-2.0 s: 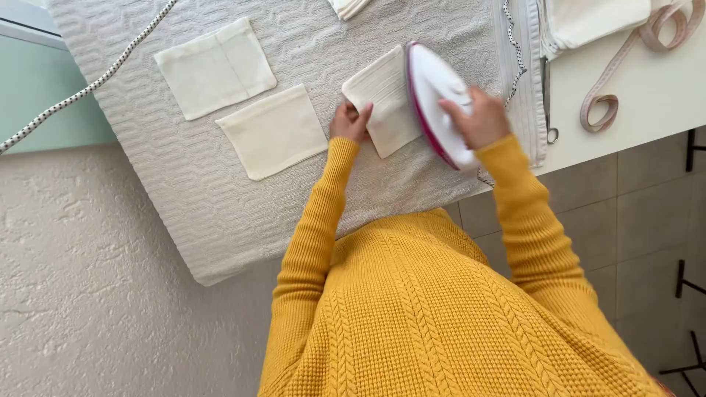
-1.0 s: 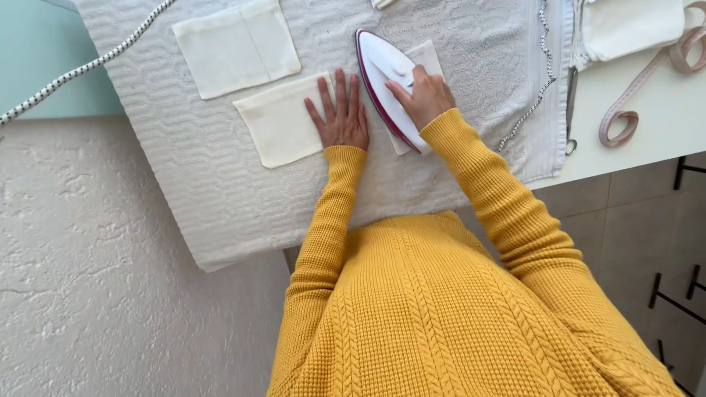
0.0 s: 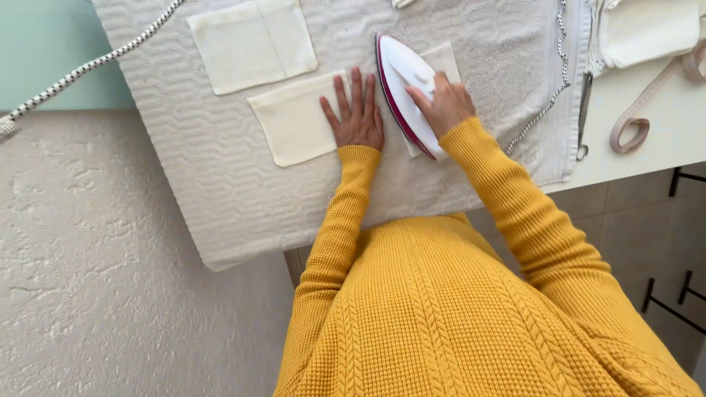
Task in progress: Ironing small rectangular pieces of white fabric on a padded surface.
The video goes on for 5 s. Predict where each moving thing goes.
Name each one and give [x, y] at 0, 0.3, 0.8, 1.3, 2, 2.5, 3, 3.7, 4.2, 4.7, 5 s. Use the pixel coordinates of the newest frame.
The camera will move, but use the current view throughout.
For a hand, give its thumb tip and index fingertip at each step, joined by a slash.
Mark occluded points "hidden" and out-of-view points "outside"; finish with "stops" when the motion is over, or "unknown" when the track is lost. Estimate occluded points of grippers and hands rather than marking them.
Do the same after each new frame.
white and magenta iron: [410, 95] [409, 92] [407, 80] [416, 89] [414, 85] [424, 80] [430, 88] [440, 83] [445, 81] [455, 77] [469, 79]
left hand: [376, 106]/[369, 73] [376, 104]/[369, 75] [378, 102]/[371, 72] [382, 105]/[375, 74] [386, 104]/[379, 74] [386, 102]/[379, 71] [379, 107]/[391, 75] [378, 107]/[386, 76] [413, 99]/[399, 67] stops
right hand: [405, 86]/[432, 83] [404, 82]/[428, 81] [408, 79]/[433, 80] [413, 85]/[440, 81] [416, 80]/[442, 80] [426, 78]/[453, 74] [427, 76]/[457, 57] [440, 74]/[465, 77] [444, 71]/[469, 74] [453, 62]/[478, 59] [467, 63]/[492, 67]

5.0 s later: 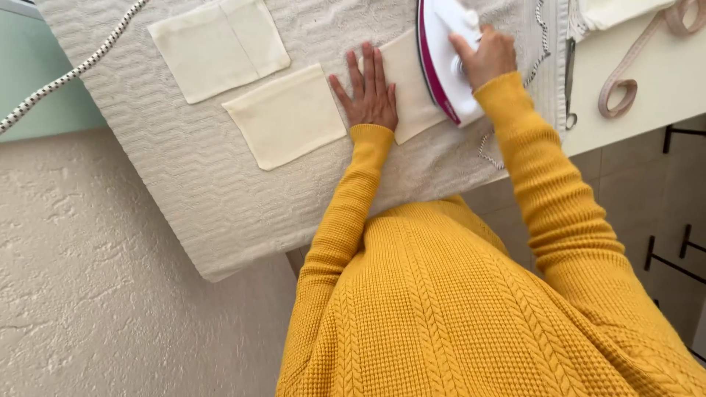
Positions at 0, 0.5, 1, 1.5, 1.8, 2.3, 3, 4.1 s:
white and magenta iron: [450, 55] [392, 76] [398, 80] [393, 65] [399, 71] [408, 70] [422, 71] [495, 55]
left hand: [393, 83]/[375, 49] [351, 95]/[334, 64] [352, 90]/[346, 60] [349, 85]/[344, 54] [350, 90]/[344, 59] [350, 90]/[345, 61] [382, 90]/[370, 57] [390, 64]/[383, 53]
right hand: [447, 38]/[473, 39] [389, 66]/[412, 62] [395, 69]/[419, 63] [396, 64]/[423, 60] [400, 69]/[427, 62] [409, 63]/[431, 65] [419, 53]/[445, 55] [451, 58]/[487, 23]

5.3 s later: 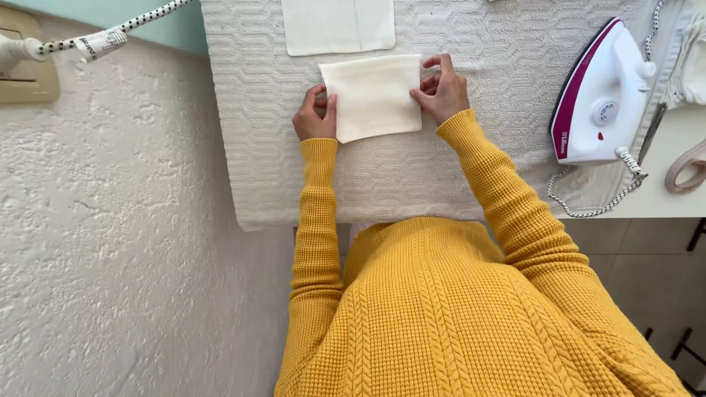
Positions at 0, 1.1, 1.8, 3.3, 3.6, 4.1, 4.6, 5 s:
cream fabric rectangle: [372, 97] [281, 93] [278, 98] [288, 101] stops
cream fabric rectangle: hidden hidden hidden outside outside outside [485, 149] [439, 129]
left hand: [334, 96]/[325, 88] [245, 86]/[233, 85] [205, 95]/[193, 95] [417, 38]/[426, 9] [423, 65]/[437, 50] [421, 63]/[433, 41] [460, 110]/[455, 103] [384, 120]/[384, 116]
right hand: [412, 91]/[426, 68] [429, 107]/[443, 87] [283, 141]/[266, 93] outside [477, 15]/[489, 5] outside [468, 142]/[468, 122] [500, 91]/[505, 82]

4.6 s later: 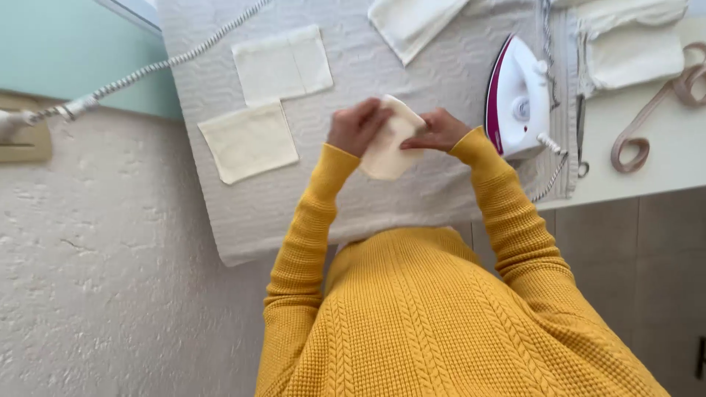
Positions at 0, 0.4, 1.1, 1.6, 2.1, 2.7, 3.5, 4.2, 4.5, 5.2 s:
white and magenta iron: [518, 97] [518, 97] [424, 145] [375, 144] [365, 145] [362, 140] [362, 138] [363, 136] [364, 144] [380, 138]
cream fabric rectangle: [392, 139] [374, 139] [360, 145] [363, 129] stops
left hand: [387, 119]/[384, 114] [340, 144]/[341, 141] [343, 161]/[331, 149] [355, 162]/[335, 139] [345, 160]/[330, 136] [345, 159]/[330, 135] [346, 159]/[331, 134] [346, 159]/[332, 135] [347, 157]/[332, 133] [355, 154]/[342, 130]
right hand: [404, 145]/[402, 129] [426, 98]/[429, 90] [420, 143]/[434, 138] [369, 139]/[386, 127] [359, 142]/[380, 138] [358, 139]/[379, 137] [358, 131]/[377, 122] [361, 138]/[381, 133] [360, 141]/[383, 141] [374, 127]/[395, 122]

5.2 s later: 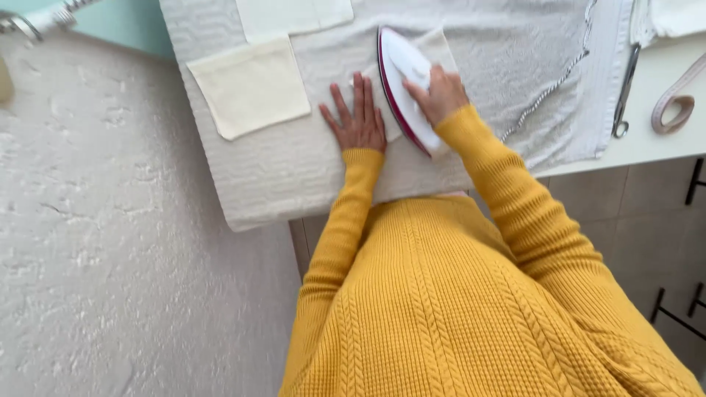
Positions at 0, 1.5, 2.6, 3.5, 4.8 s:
white and magenta iron: [413, 90] [512, 63] [415, 93] [377, 82] [386, 81]
cream fabric rectangle: [413, 84] [402, 106] [398, 91] stops
left hand: [377, 109]/[364, 78] [393, 55]/[407, 21] [344, 94]/[336, 67] [358, 113]/[339, 83] [364, 112]/[346, 81]
right hand: [404, 77]/[428, 72] [449, 100]/[457, 81] [408, 86]/[423, 76] [369, 73]/[394, 71] [380, 71]/[402, 68]

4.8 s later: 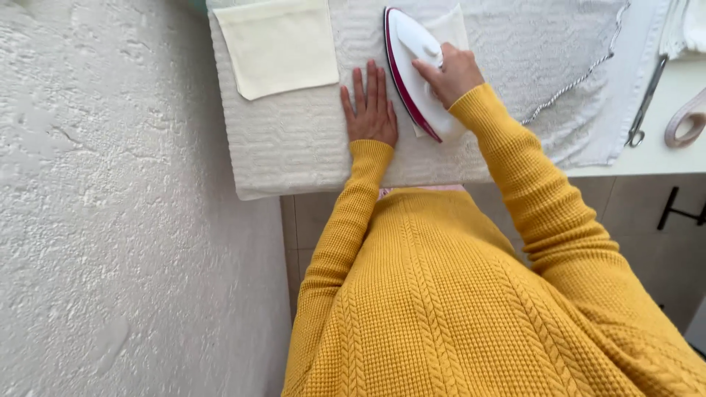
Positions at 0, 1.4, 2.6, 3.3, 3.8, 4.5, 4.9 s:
white and magenta iron: [419, 73] [427, 91] [435, 88] [436, 81] [442, 95] [449, 79] [453, 78]
left hand: [390, 101]/[378, 66] [390, 103]/[379, 68] [393, 105]/[384, 71] [395, 105]/[383, 71] [402, 89]/[393, 56] [405, 88]/[399, 54] [406, 81]/[394, 47]
right hand: [415, 61]/[436, 62] [423, 83]/[441, 82] [433, 81]/[456, 80] [436, 73]/[458, 73] [441, 86]/[460, 85] [448, 67]/[469, 68] [451, 69]/[472, 71]

